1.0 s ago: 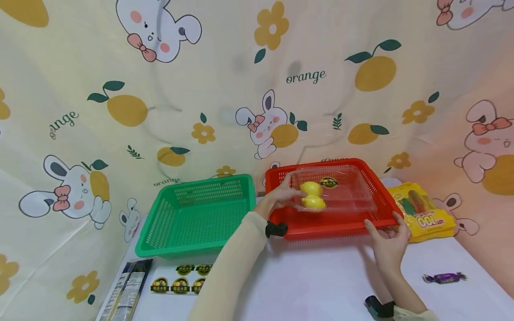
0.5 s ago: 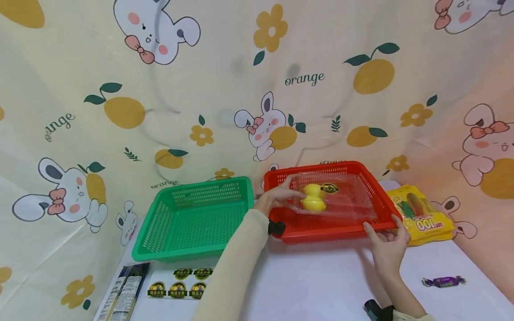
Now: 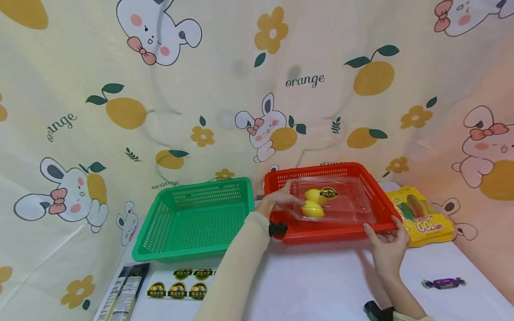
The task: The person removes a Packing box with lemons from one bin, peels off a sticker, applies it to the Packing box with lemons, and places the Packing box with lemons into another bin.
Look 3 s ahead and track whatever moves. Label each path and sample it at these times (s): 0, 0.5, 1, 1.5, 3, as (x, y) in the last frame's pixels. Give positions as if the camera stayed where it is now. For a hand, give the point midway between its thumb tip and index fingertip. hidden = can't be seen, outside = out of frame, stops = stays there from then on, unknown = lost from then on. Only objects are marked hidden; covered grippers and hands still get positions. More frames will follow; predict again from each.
left hand: (308, 191) (307, 189) (306, 189) (306, 189) (261, 234)

